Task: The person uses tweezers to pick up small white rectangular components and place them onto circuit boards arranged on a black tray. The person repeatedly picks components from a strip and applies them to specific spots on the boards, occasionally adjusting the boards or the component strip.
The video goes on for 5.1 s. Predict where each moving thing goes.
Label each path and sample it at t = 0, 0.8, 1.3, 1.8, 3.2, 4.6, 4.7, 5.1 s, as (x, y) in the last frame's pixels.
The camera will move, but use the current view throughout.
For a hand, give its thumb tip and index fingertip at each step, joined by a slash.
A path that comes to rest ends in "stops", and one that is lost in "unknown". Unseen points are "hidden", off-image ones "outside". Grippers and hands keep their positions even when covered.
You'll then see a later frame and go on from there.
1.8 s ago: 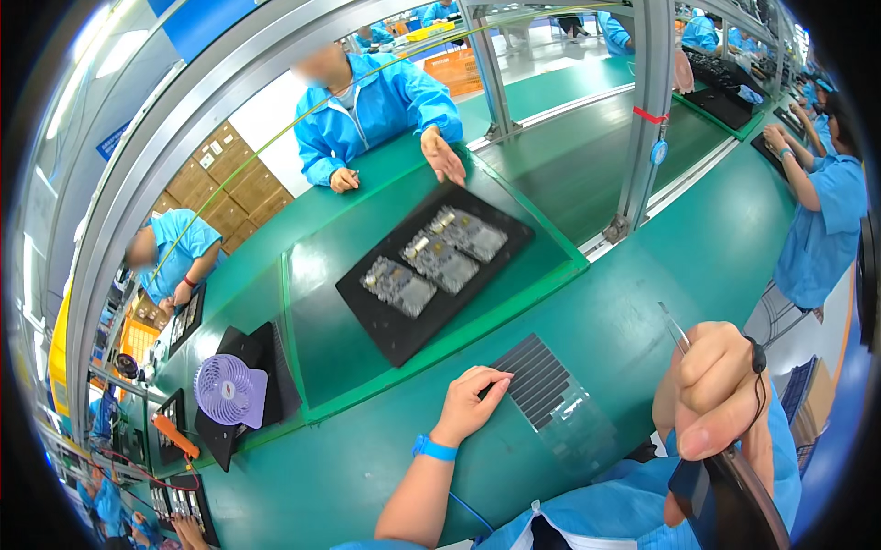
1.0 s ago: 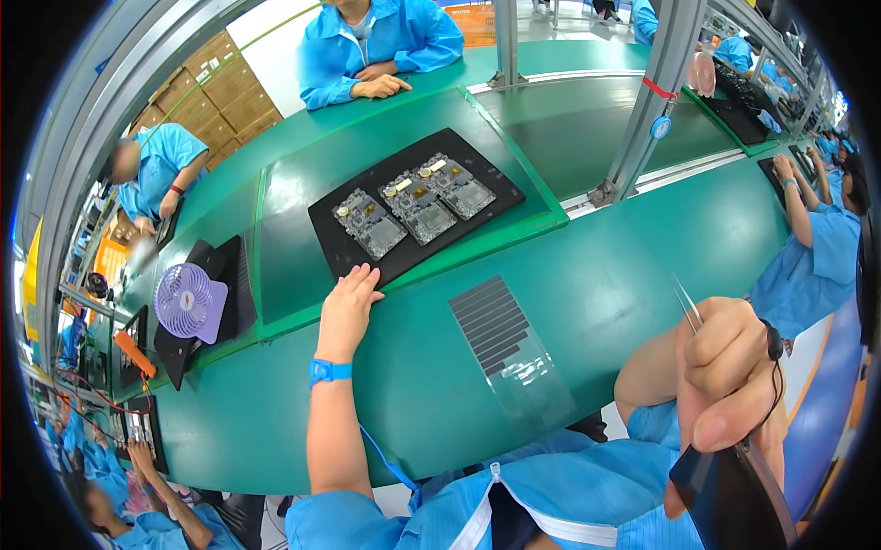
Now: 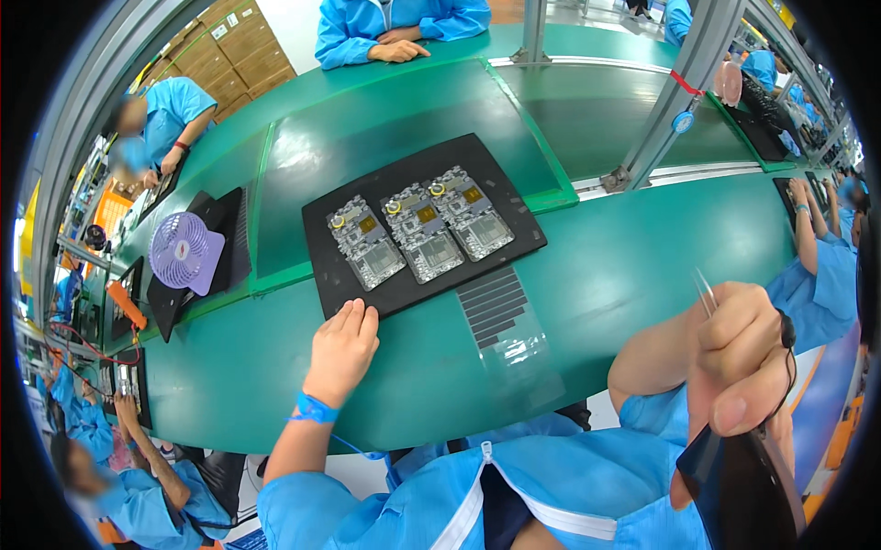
metal tweezers: (708, 298) (651, 336) (574, 371) (597, 291) (496, 186) (505, 195) stops
black smartphone with lanyard: (738, 488) (702, 510) (627, 533) outside (560, 535) stops
left hand: (369, 334)/(370, 309) (546, 463)/(591, 409) (504, 483)/(571, 508) (510, 500)/(554, 537) (471, 263)/(466, 249) unknown
right hand: (652, 482)/(706, 454) (615, 491)/(659, 534) (550, 518)/outside (557, 358)/(540, 358) (481, 189)/(484, 180) (487, 195)/(495, 195) stops

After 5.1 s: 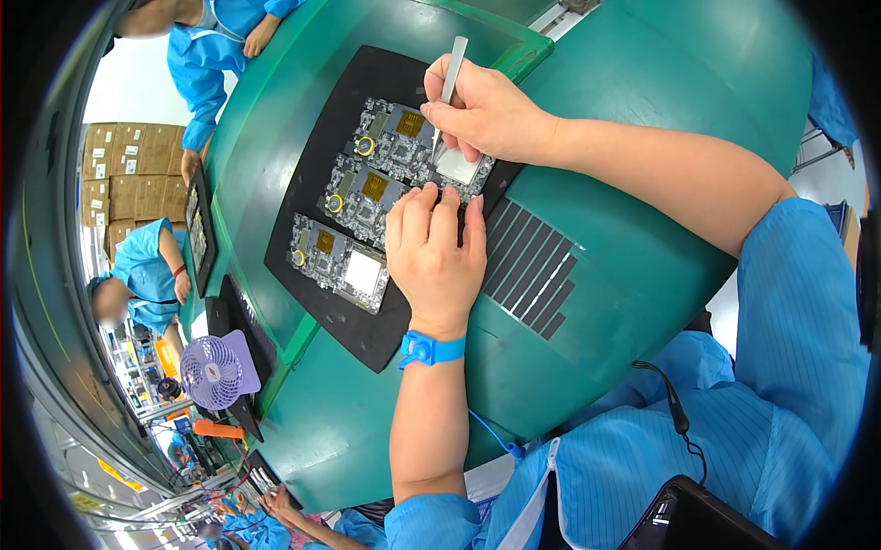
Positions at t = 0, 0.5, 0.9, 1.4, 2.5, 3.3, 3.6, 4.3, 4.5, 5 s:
metal tweezers: (446, 94) (445, 94) (445, 100) (451, 101) (457, 121) (609, 194) (607, 197) (601, 194) (602, 192) (587, 176)
right hand: (424, 112)/(436, 102) (424, 113)/(436, 102) (424, 116)/(434, 102) (427, 119)/(439, 105) (431, 142)/(440, 121) (580, 216)/(592, 204) (582, 212)/(596, 202) (578, 207)/(592, 199) (577, 200)/(591, 195) (560, 177)/(575, 174)

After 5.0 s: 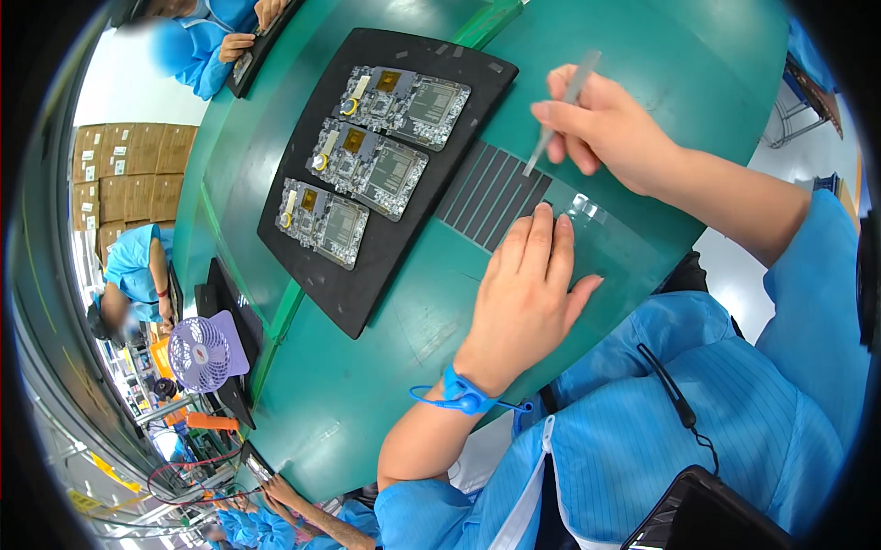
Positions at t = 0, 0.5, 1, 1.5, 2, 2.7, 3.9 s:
metal tweezers: (563, 110) (373, 108) (381, 111) (382, 113) (382, 114) (381, 115) (384, 130)
left hand: (585, 281)/(569, 225) (436, 209)/(408, 187) (441, 207)/(410, 187) unknown
right hand: (536, 110)/(552, 111) (353, 125)/(366, 115) (362, 129)/(375, 119) (364, 131)/(377, 122) (369, 131)/(375, 125) (366, 134)/(375, 123) (367, 154)/(377, 135)

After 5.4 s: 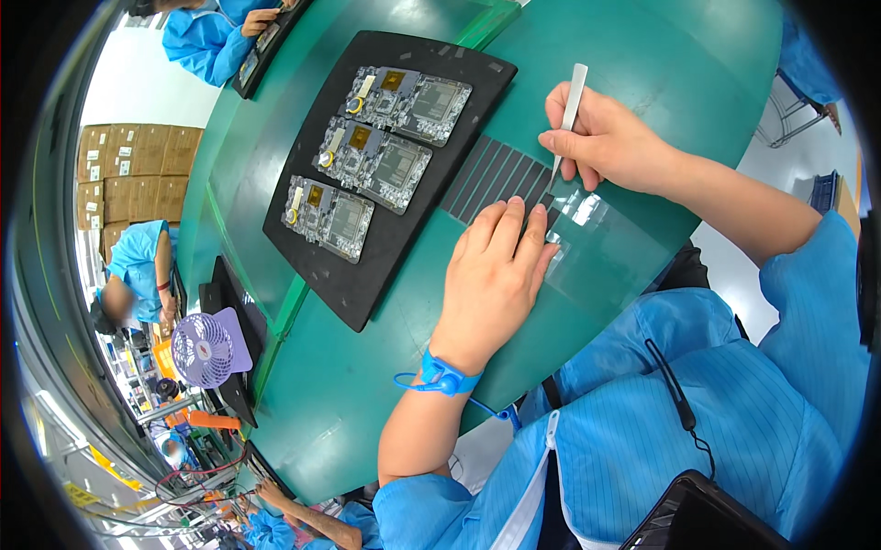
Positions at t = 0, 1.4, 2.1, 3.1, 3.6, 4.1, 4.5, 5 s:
metal tweezers: (566, 126) (335, 168) stops
right hand: (542, 138)/(559, 130) (320, 185)/(331, 174) stops

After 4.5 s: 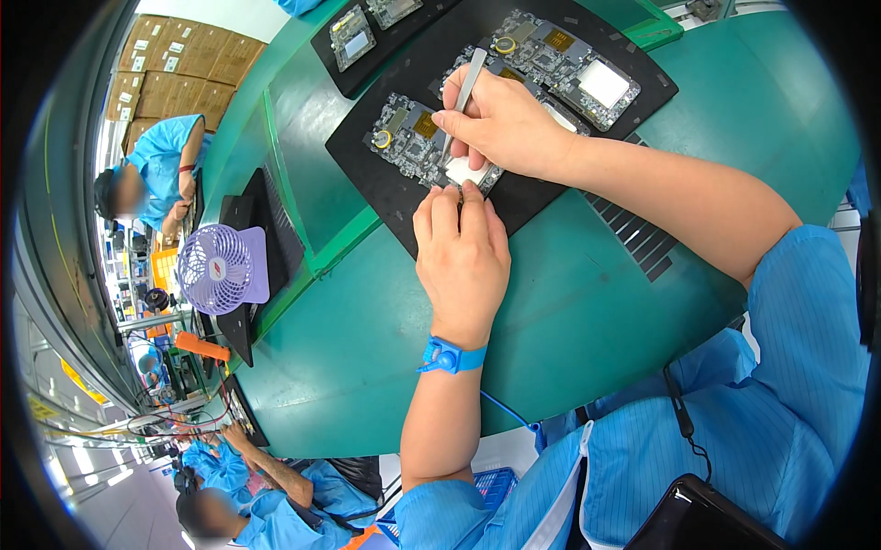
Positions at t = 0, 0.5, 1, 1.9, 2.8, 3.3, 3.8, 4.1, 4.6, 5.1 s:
black tray with three circuit boards: (496, 113) (496, 113) (496, 113) (527, 120) (820, 135) (821, 159) (821, 159) (821, 159) (821, 159) hidden
black tray with three circuit boards: (376, 27) (376, 27) (376, 27) (376, 27) outside (435, 41) (489, 174) stops
metal tweezers: (460, 106) (458, 111) (462, 93) (644, 23) (755, 100) (812, 169) (718, 182) (704, 186) (708, 182) (717, 177)
left hand: (484, 206)/(470, 185) (481, 210)/(469, 185) (480, 209)/(464, 181) (382, 261)/(379, 238) (381, 63)/(369, 56) (388, 122)/(384, 110) (561, 326)/(570, 296) (648, 309)/(663, 256) (656, 307)/(667, 256) (665, 307)/(672, 258)
right hand: (438, 118)/(450, 109) (439, 120)/(449, 113) (441, 93)/(448, 95) (643, 62)/(635, 45) unknown

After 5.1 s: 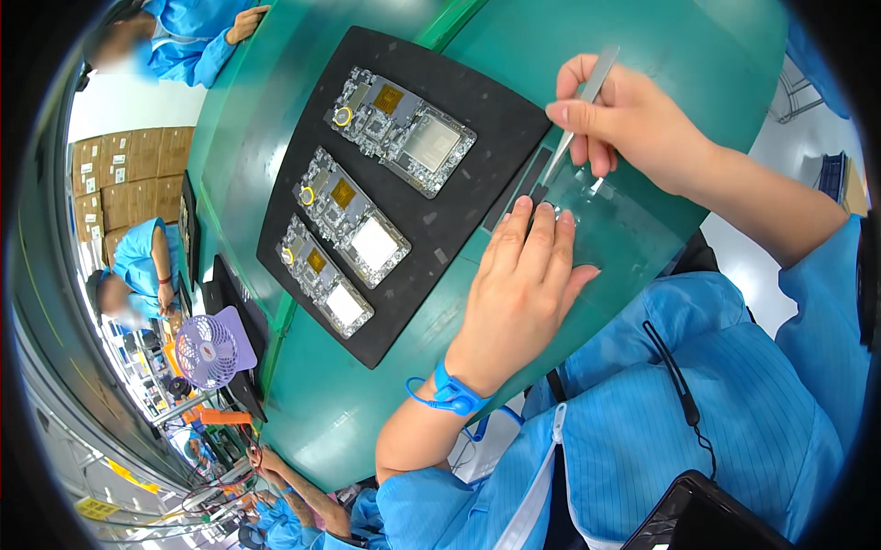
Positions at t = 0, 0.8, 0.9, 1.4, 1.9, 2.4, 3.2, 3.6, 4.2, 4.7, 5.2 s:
metal tweezers: (580, 113) (442, 76) (441, 77) (439, 76) (441, 74) (440, 75) (443, 78) (435, 104) (600, 116) (579, 117) (581, 109)
left hand: (584, 272)/(568, 220) (456, 198)/(430, 171) (456, 198)/(430, 171) unknown
right hand: (547, 109)/(557, 108) (408, 80)/(432, 80) (408, 80)/(430, 81) (406, 81)/(430, 79) (408, 78)/(432, 77) (409, 80)/(432, 78) (411, 88)/(428, 78) (406, 124)/(416, 106) (568, 115)/(582, 118) (551, 118)/(563, 113) (554, 114)/(568, 108)

